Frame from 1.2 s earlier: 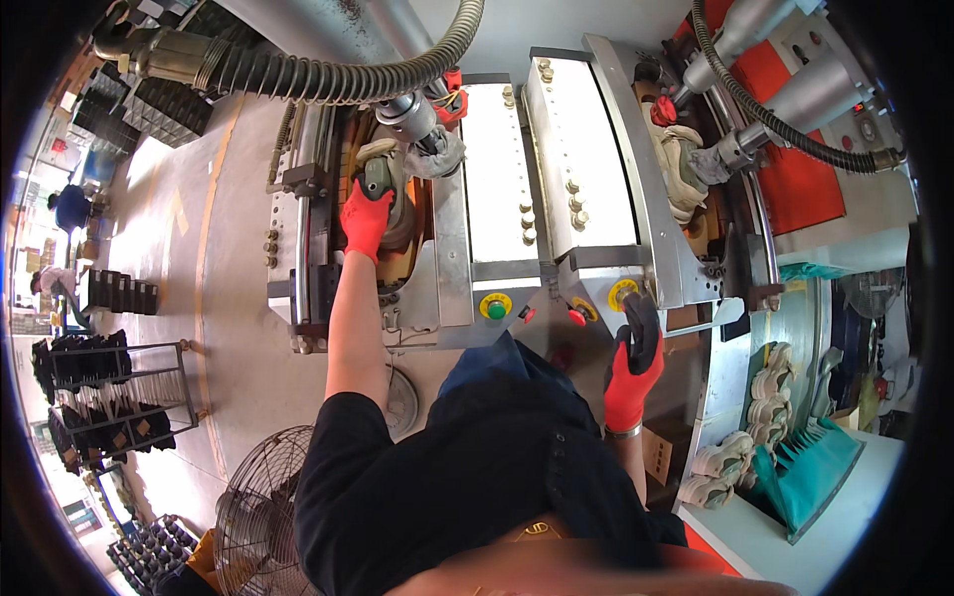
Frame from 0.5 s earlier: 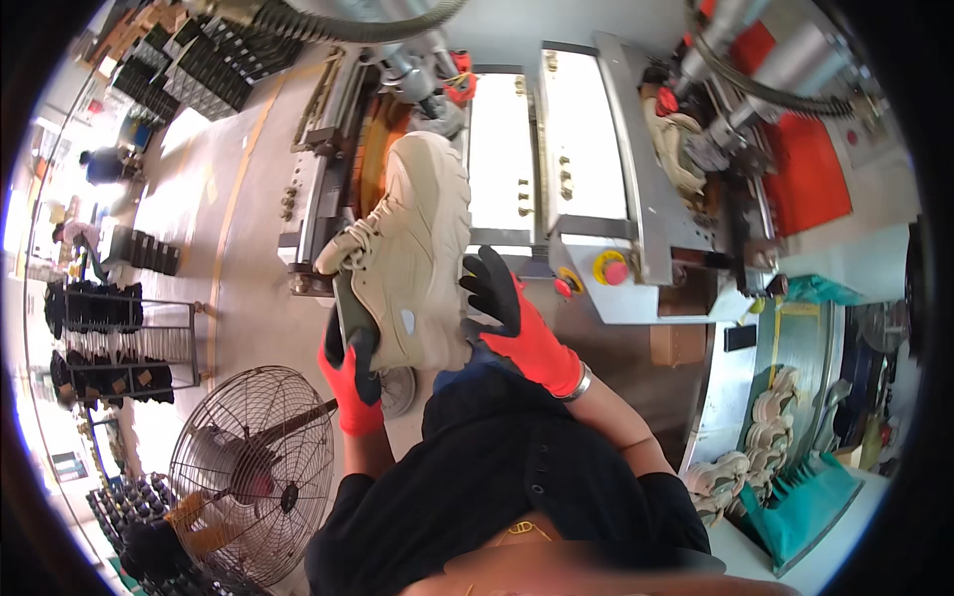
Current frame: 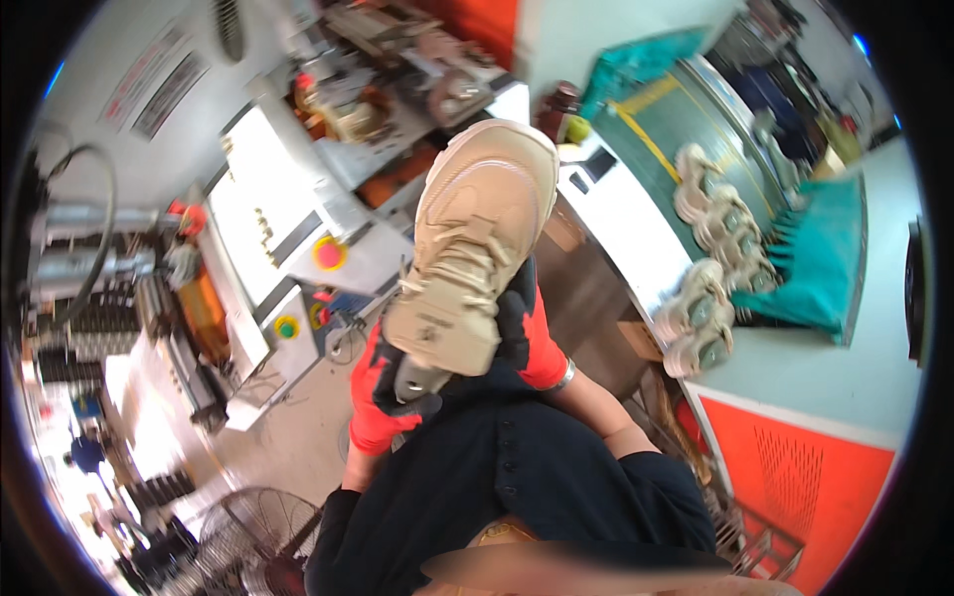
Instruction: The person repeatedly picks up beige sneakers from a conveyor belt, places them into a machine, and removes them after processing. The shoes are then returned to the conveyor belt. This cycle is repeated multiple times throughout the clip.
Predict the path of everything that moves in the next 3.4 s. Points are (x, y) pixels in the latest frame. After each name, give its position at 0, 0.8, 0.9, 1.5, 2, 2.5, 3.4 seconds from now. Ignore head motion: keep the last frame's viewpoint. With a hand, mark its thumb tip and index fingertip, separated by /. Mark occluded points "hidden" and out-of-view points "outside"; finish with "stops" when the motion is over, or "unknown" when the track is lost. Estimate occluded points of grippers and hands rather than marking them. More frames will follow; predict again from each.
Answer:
beige sneaker with green last: (470, 253) (645, 205) (640, 196) (635, 169) (668, 166) stops
left hand: (432, 397)/(398, 336) (648, 217)/(644, 174) (641, 196)/(632, 167) (650, 153)/(638, 140) (671, 173)/(662, 149) (605, 209)/(604, 187) (602, 205)/(599, 176)
right hand: (495, 294)/(501, 231) (672, 204)/(672, 197) (674, 186)/(678, 185) (700, 199)/(719, 206) (679, 199)/(696, 207) (642, 263)/(658, 260) (642, 265)/(658, 255)

